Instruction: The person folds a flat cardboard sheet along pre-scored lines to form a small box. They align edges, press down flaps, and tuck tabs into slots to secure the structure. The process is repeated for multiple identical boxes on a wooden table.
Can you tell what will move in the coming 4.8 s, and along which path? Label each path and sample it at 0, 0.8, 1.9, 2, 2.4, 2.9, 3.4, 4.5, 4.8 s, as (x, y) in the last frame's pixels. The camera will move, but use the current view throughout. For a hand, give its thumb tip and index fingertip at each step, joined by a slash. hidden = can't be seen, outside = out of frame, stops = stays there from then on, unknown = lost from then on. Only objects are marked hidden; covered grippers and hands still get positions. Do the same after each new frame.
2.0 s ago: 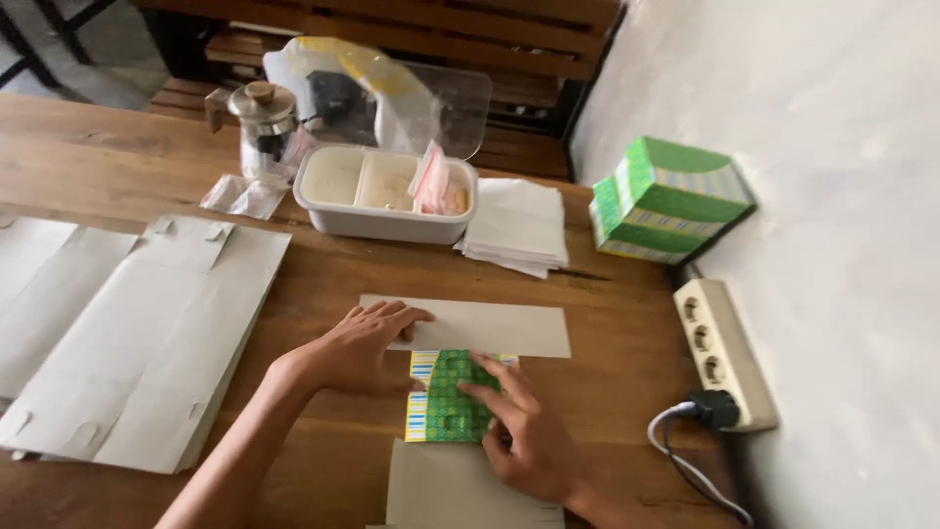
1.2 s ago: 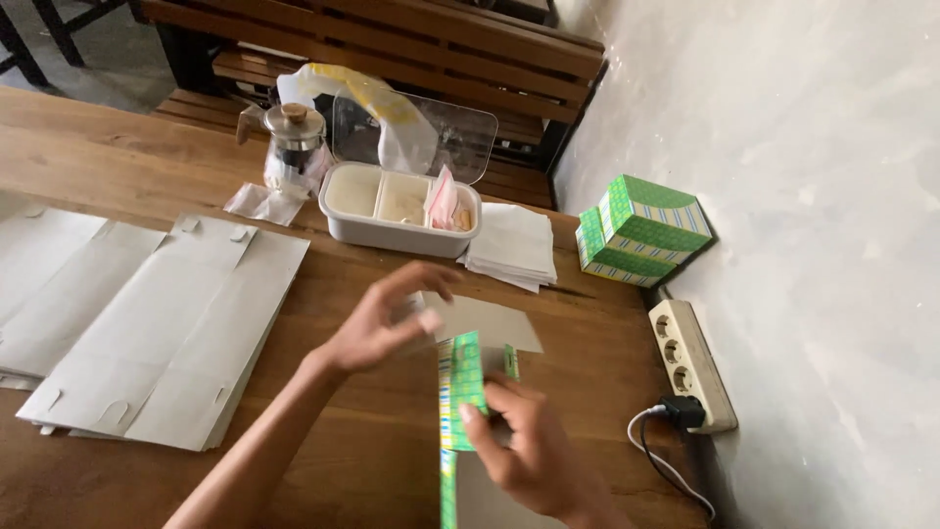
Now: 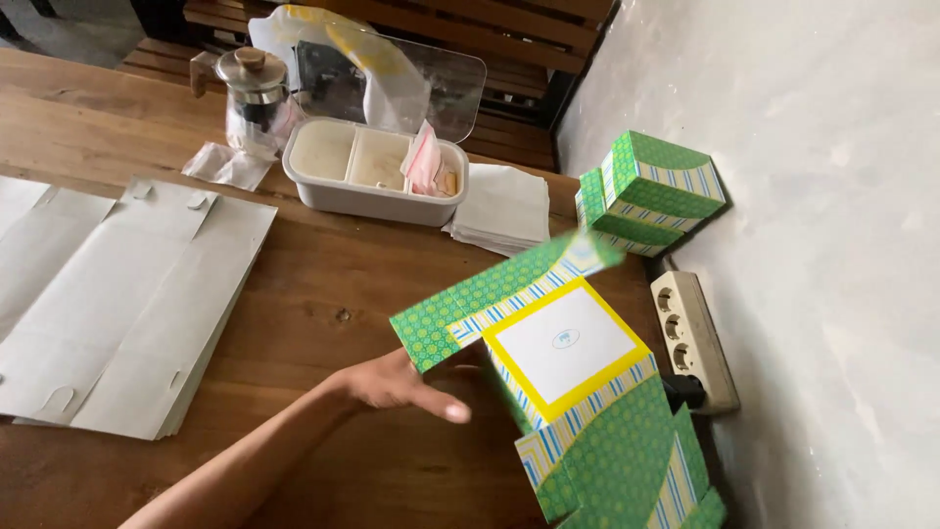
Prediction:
green patterned cardboard box blank: (580, 375) (438, 386) (435, 404) stops
left hand: (469, 425)/(503, 338) (394, 331)/(386, 265) (462, 376)/(460, 340) (462, 375)/(461, 338) (466, 392)/(478, 351) (463, 431)/(470, 350) (463, 434)/(476, 349) (466, 437)/(470, 355) (465, 436)/(470, 356)
right hand: (613, 375)/(597, 368) (532, 381)/(559, 409) (484, 359)/(489, 346) (487, 342)/(487, 309) (480, 340)/(481, 290) (481, 358)/(488, 294) (475, 415)/(490, 296) (484, 356)/(490, 297) (476, 389)/(491, 299)

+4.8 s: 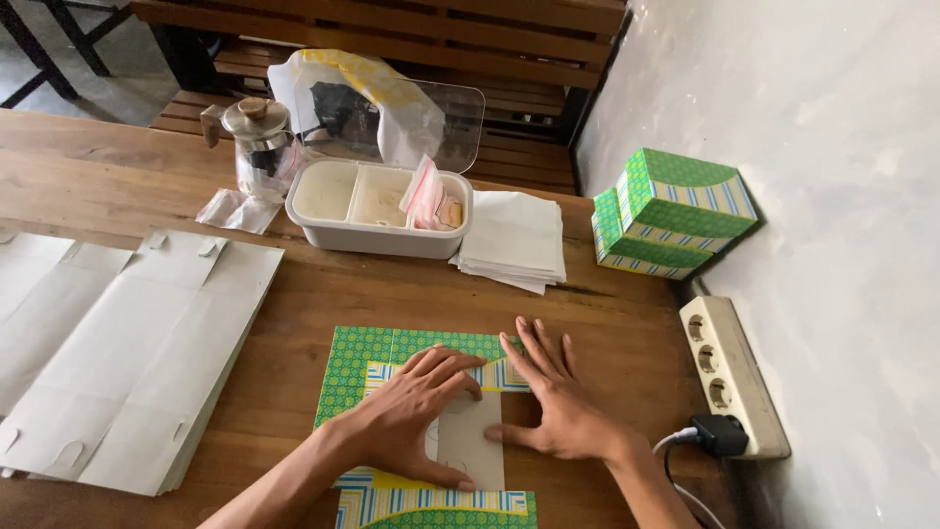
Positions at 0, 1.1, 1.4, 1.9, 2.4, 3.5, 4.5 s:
left hand: (471, 494)/(476, 401) (468, 494)/(478, 393) (469, 493)/(477, 395) (469, 494)/(478, 395) (471, 494)/(478, 394) (468, 499)/(479, 397) (367, 430)/(379, 320)
right hand: (487, 435)/(502, 334) (497, 396)/(502, 332) (485, 427)/(500, 333) (488, 460)/(503, 334) (493, 388)/(498, 332) (490, 492)/(501, 338) (494, 425)/(477, 361)

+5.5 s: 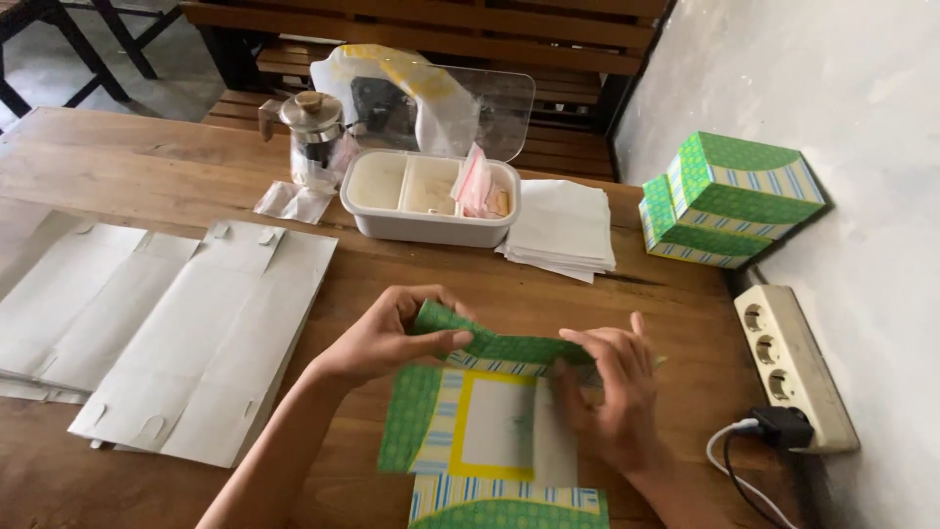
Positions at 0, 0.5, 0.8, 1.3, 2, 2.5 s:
green patterned cardboard box blank: (507, 441) (518, 419) (513, 421) (507, 417) (513, 430) (515, 430)
left hand: (464, 342)/(473, 328) (420, 404)/(403, 406) (426, 425)/(442, 406) (455, 409)/(473, 397) (474, 403)/(479, 367) (469, 375)/(468, 346)
right hand: (557, 363)/(565, 335) (573, 358)/(570, 341) (521, 405)/(519, 390) (520, 398)/(512, 391) (506, 402)/(501, 351) (505, 405)/(495, 348)

